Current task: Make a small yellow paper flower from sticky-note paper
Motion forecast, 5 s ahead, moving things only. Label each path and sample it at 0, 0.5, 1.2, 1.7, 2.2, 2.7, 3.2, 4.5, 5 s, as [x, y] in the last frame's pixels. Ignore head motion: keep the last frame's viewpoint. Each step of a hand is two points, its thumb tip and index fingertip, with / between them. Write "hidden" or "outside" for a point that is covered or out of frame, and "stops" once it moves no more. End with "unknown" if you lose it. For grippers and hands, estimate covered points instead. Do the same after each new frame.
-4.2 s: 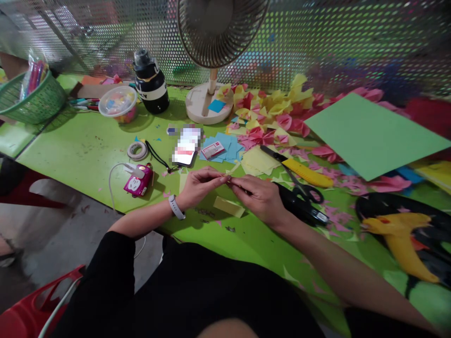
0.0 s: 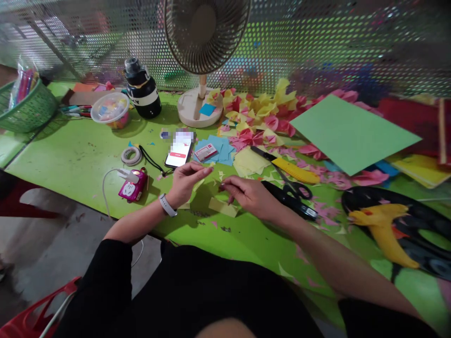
folded yellow paper piece: [223, 207] [223, 207] [223, 207] [223, 207] [223, 207] [223, 207] [222, 207] [220, 179] [221, 186]
thin yellow paper strip: hidden [215, 173] [223, 181] [199, 185] [199, 185] [199, 185] [199, 185] hidden hidden
left hand: [210, 172]/[205, 173] [216, 177]/[214, 174] [222, 187]/[224, 182] [213, 170]/[214, 165] [218, 183]/[221, 180] [213, 174]/[213, 172] [210, 170]/[210, 169] [223, 188]/[222, 184] [223, 192]/[228, 190]
right hand: [222, 187]/[217, 191] [259, 157]/[259, 160] [230, 187]/[223, 183] [228, 186]/[222, 184] [227, 188]/[222, 186] [225, 190]/[222, 191] [228, 206]/[232, 203] [227, 187]/[224, 189] [224, 187]/[225, 187]

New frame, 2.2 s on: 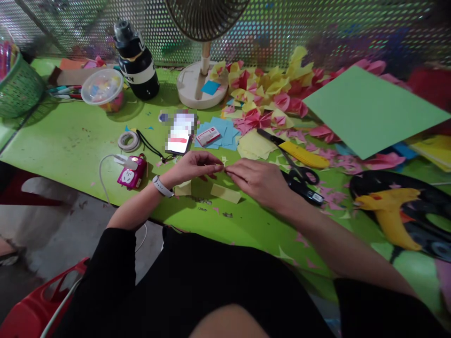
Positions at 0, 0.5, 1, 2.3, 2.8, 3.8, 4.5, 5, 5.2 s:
folded yellow paper piece: [225, 194] [225, 194] [223, 193] [223, 164] [225, 171] [227, 169] [227, 172] [227, 169] [229, 169]
left hand: [220, 169]/[223, 165] [215, 159]/[215, 157] [212, 155]/[212, 154] [226, 173]/[225, 170] [226, 178]/[230, 175] [227, 176]/[228, 177] [234, 182]/[228, 187] [231, 180]/[225, 185] [230, 179]/[222, 183]
right hand: [229, 173]/[224, 171] [227, 176]/[224, 177] [229, 192]/[233, 189] [230, 173]/[226, 175] [227, 172]/[228, 172] [230, 169]/[237, 166] [230, 168]/[238, 174] [226, 172]/[237, 185] [228, 176]/[235, 186]

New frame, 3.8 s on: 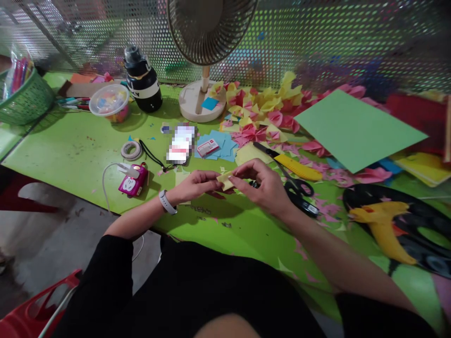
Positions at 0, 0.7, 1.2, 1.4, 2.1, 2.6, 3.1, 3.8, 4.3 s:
folded yellow paper piece: [226, 180] [227, 183] [226, 180] [227, 180] [233, 186] [224, 168] [221, 168] [223, 174] [224, 175]
black-handled scissors: [296, 184] [296, 184] [296, 184] [296, 184] [296, 184] [295, 179] [320, 178] [248, 202] [250, 201]
left hand: [226, 186]/[227, 187] [233, 192]/[227, 197] [231, 191]/[225, 195] [229, 189]/[221, 193] [233, 189]/[226, 191] [227, 174]/[221, 178] [224, 173]/[218, 179] [227, 179]/[224, 185] [228, 180]/[225, 186]
right hand: [229, 180]/[236, 177] [229, 179]/[237, 185] [225, 182]/[236, 195] [228, 186]/[234, 196] [235, 197]/[240, 207] [295, 190]/[305, 188] [319, 190]/[328, 184] [241, 217]/[250, 207] [242, 216]/[252, 207]

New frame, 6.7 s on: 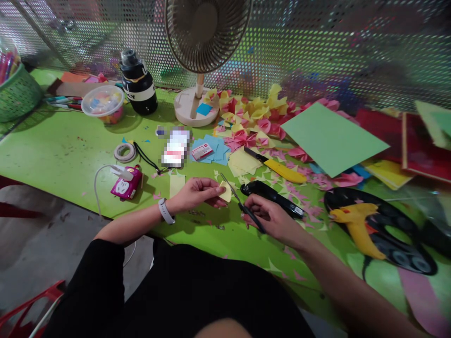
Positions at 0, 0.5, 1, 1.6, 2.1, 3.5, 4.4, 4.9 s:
folded yellow paper piece: [225, 192] [223, 193] [223, 193] [224, 197] [226, 203] [197, 155] [202, 157] [206, 161]
black-handled scissors: [242, 206] [243, 207] [244, 208] [247, 214] [255, 217] [278, 178] [282, 176] [282, 176]
left hand: [227, 191]/[223, 195] [224, 190]/[223, 192] [224, 191]/[223, 193] [224, 196]/[221, 196] [225, 204]/[220, 201] [198, 157]/[197, 144] [202, 160]/[199, 146] [207, 163]/[204, 156]
right hand: [237, 219]/[248, 216] [237, 216]/[249, 217] [238, 220]/[250, 219] [240, 229]/[253, 226] [247, 237]/[259, 236] [296, 176]/[296, 176] [320, 187]/[316, 184] [383, 204]/[376, 200]

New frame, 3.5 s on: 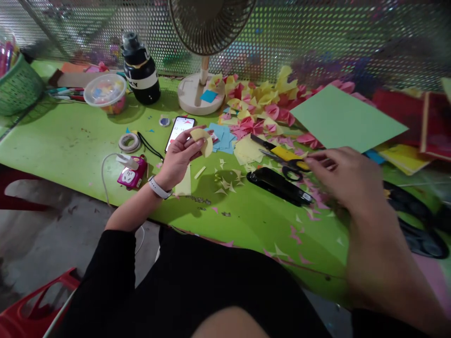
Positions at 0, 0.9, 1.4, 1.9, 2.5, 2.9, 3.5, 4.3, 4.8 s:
folded yellow paper piece: [203, 141] [209, 143] [213, 147] [215, 150] [220, 155] [222, 160] [222, 156] [215, 143] [213, 141]
black-handled scissors: [286, 164] [292, 158] stops
yellow hot glue gun: [380, 204] [380, 204] [380, 204] [376, 195] [393, 193] [387, 158] [257, 160] [362, 168] [338, 173]
left hand: [204, 142]/[203, 130] [208, 146]/[205, 132] [213, 149]/[210, 142] [218, 151]/[213, 148] [220, 158]/[217, 155] [221, 160]/[218, 157] [221, 159]/[218, 162] [211, 146]/[207, 149] [208, 143]/[205, 147]
right hand: [305, 161]/[305, 161] [332, 170]/[326, 168] [398, 185]/[390, 182] [357, 213]/[374, 211] [373, 204]/[396, 201] [327, 198]/[334, 190] [249, 189]/[248, 188] [341, 185]/[356, 184] unknown

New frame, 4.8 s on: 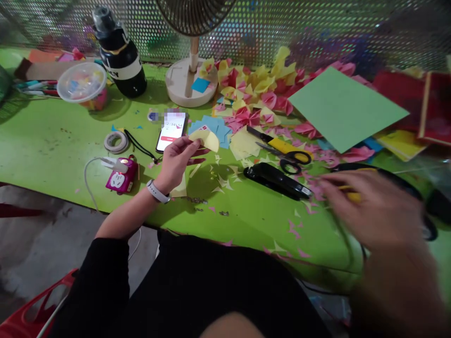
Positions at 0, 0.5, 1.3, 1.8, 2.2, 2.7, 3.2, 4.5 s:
folded yellow paper piece: [206, 139] [184, 125] [171, 109] [187, 117] [204, 145] [202, 149] stops
yellow sticky-note sheet: hidden hidden hidden hidden [238, 138] [237, 138] [222, 169] [224, 173]
left hand: [200, 142]/[197, 145] [185, 129]/[184, 131] [169, 119]/[168, 119] [184, 127]/[183, 130] [202, 146]/[201, 151] [195, 144]/[192, 140] [222, 164]/[223, 171] [230, 179]/[231, 178]

